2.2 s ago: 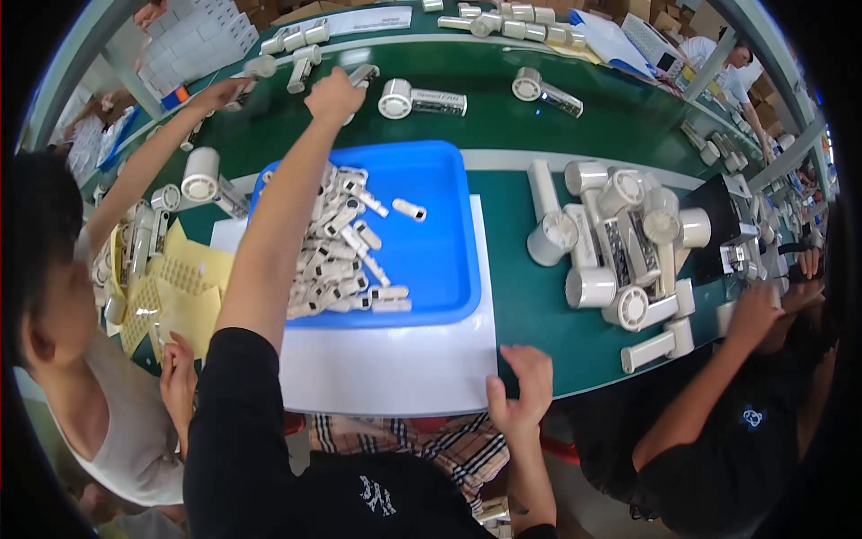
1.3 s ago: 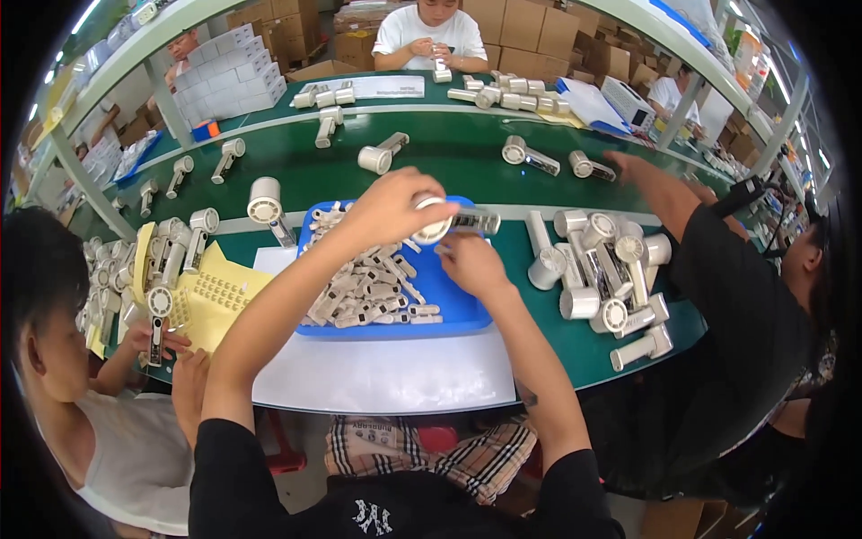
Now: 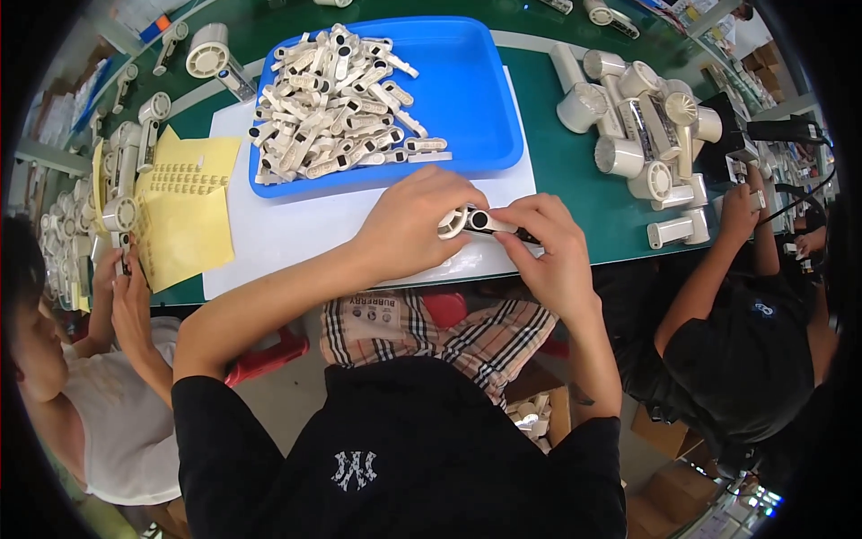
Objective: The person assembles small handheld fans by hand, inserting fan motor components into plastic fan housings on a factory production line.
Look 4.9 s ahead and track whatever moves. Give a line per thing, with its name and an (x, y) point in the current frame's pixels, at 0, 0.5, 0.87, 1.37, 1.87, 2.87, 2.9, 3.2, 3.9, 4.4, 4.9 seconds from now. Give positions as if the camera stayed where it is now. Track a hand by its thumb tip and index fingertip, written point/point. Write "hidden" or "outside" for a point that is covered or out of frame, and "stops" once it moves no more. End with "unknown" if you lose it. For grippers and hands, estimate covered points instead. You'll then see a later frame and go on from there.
white handheld fan: (482, 224) (486, 230) (473, 249) (477, 235) (480, 238) (493, 212) (494, 180) outside outside stops
white handheld fan: (555, 4) (555, 4) (555, 4) (555, 4) (555, 4) (555, 4) (555, 4) (555, 4) outside (430, 211) (443, 268)
white handle cover with black dot: (494, 222) (493, 230) (474, 260) (484, 249) (485, 257) hidden hidden hidden hidden hidden hidden
white handle cover with black dot: hidden hidden hidden hidden hidden hidden hidden hidden hidden (392, 49) (410, 106)
left hand: (463, 238)/(477, 207) (464, 240)/(476, 215) (451, 261)/(471, 224) (465, 251)/(467, 207) (466, 246)/(479, 203) (472, 228)/(476, 178) (472, 207)/(476, 156) outside (457, 3)/outside (388, 236)/(407, 177) (423, 270)/(431, 230)
right hand: (501, 235)/(497, 214) (502, 241)/(502, 203) (486, 270)/(480, 224) (485, 260)/(481, 216) (484, 260)/(487, 212) (539, 258)/(539, 201) (561, 244)/(563, 186) (563, 240)/(568, 224) (562, 239)/(562, 231) (530, 151)/(524, 139) (426, 118)/(428, 109)

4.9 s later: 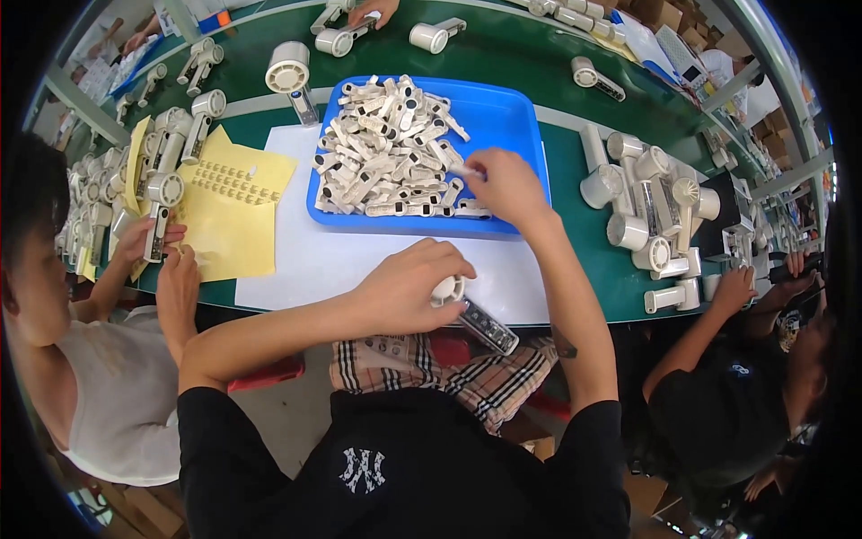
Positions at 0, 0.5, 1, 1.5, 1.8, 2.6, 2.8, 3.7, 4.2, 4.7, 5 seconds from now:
white handheld fan: (470, 314) (496, 291) (510, 284) (517, 281) (514, 280) (514, 281) (513, 281) (499, 294) (507, 278) (444, 31) (455, 35)
white handle cover with black dot: (465, 170) (518, 288) (530, 282) (524, 266) (524, 260) (527, 278) (523, 278) (506, 311) hidden hidden hidden
left hand: (453, 313)/(464, 280) (489, 310)/(504, 264) (497, 292)/(507, 272) (501, 292)/(511, 279) (500, 290)/(510, 275) (498, 291)/(510, 269) (498, 292)/(510, 271) (490, 295)/(494, 273) (494, 287)/(501, 246) (454, 43)/(437, 27) (463, 38)/(443, 27)
right hand: (468, 179)/(470, 170) (531, 292)/(523, 272) (537, 287)/(535, 268) (529, 269)/(526, 252) (530, 277)/(525, 255) (533, 293)/(528, 275) (535, 296)/(527, 278) (499, 302)/(506, 265) (516, 296)/(534, 253) (554, 293)/(567, 280) (552, 304)/(559, 297)

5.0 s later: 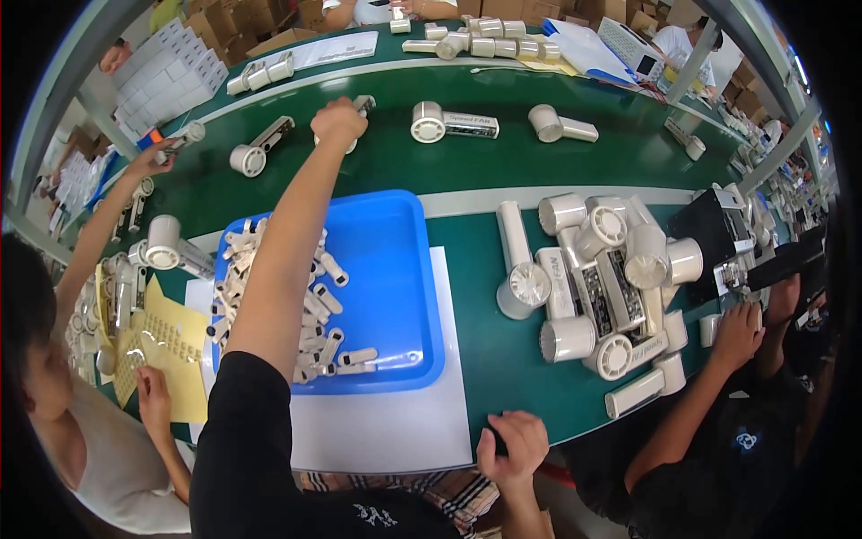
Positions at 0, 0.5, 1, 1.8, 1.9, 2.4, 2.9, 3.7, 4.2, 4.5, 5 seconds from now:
white handheld fan: (354, 117) (307, 139) (307, 139) (307, 139) (307, 139) (307, 139) (307, 139) hidden hidden hidden hidden
white handheld fan: (451, 124) (432, 121) (242, 490) (362, 469) (383, 451) (390, 457) (392, 448) (394, 464) (398, 456) (397, 443) (344, 134)
white handle cover with black dot: hidden hidden hidden (438, 405) (447, 419) (430, 418) (427, 417) (411, 457) (413, 446) (413, 435) hidden
left hand: (364, 117)/(343, 109) (439, 139)/(434, 89) (302, 454)/(299, 388) (383, 437)/(383, 391) (393, 431)/(393, 390) (405, 430)/(413, 408) (407, 426)/(413, 407) (406, 461)/(402, 446) (395, 442)/(401, 427) (401, 436)/(401, 409) (359, 136)/(335, 119)
right hand: (484, 427)/(491, 419) (489, 413)/(492, 408) (362, 298)/(360, 284) (446, 416)/(432, 389) (461, 428)/(448, 402) (444, 431)/(434, 417) (433, 427)/(428, 410) (423, 459)/(413, 424) (422, 451)/(414, 419) (418, 448)/(416, 403) (493, 407)/(512, 388)

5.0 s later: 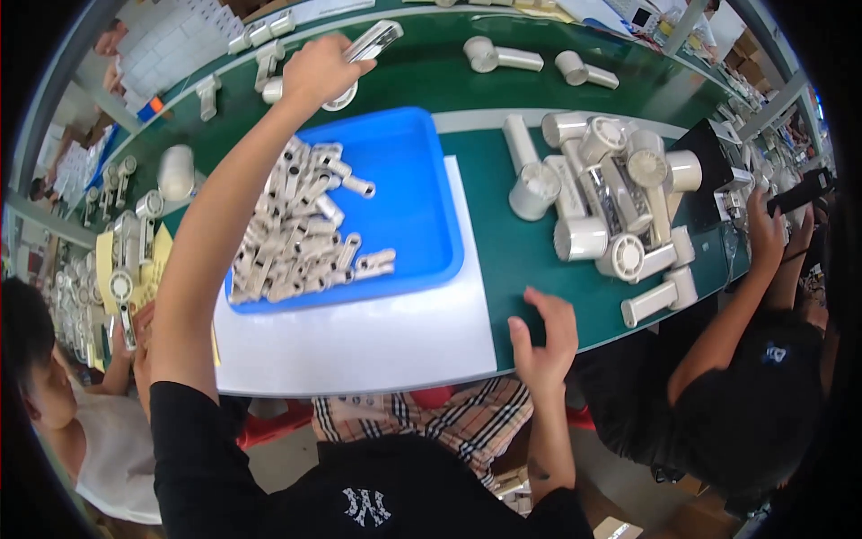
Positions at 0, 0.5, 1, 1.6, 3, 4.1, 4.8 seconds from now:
white handheld fan: (358, 57) (383, 54) (348, 62) (348, 62) (348, 62) (348, 62) hidden
white handheld fan: (500, 57) (500, 57) (496, 43) (280, 298) (403, 375) (413, 364) (422, 360)
white handle cover with black dot: hidden hidden hidden hidden (453, 329) (470, 330) (456, 325)
left hand: (369, 65)/(345, 53) (392, 52)/(374, 45) (482, 73)/(474, 48) (298, 301)/(290, 251) (416, 352)/(403, 335) (432, 344)/(436, 307) (434, 347)/(437, 315)
right hand: (512, 316)/(530, 294) (517, 331)/(524, 321) (521, 322)/(524, 317) (391, 257)/(386, 240) (467, 341)/(454, 319) (473, 342)/(466, 317) (470, 341)/(459, 323)

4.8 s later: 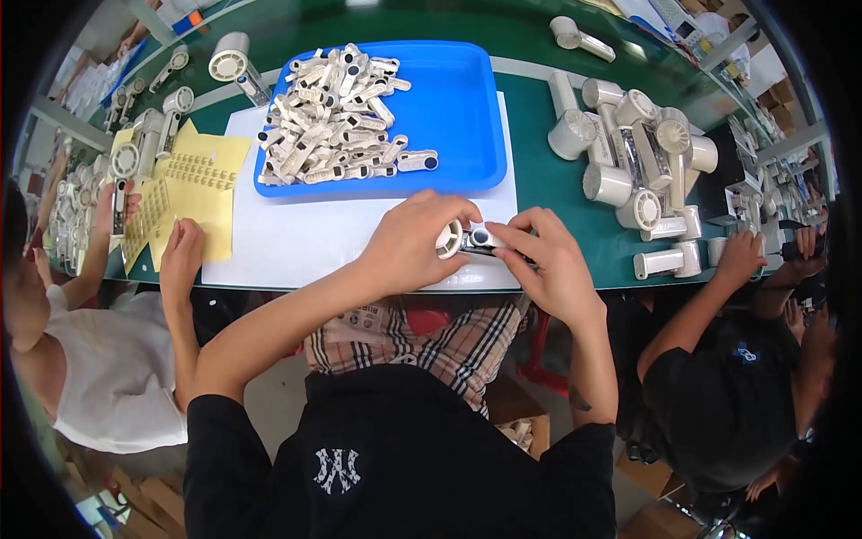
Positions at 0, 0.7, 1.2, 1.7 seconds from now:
white handheld fan: (471, 241) (483, 245) (461, 260) (429, 241)
white handle cover with black dot: (489, 236) (493, 243) (461, 267) (433, 253)
left hand: (460, 260)/(471, 225) (469, 259)/(478, 232) (450, 275)/(451, 247) (428, 255)/(426, 220)
right hand: (500, 254)/(493, 233) (503, 253)/(497, 236) (466, 281)/(464, 233) (439, 266)/(433, 213)

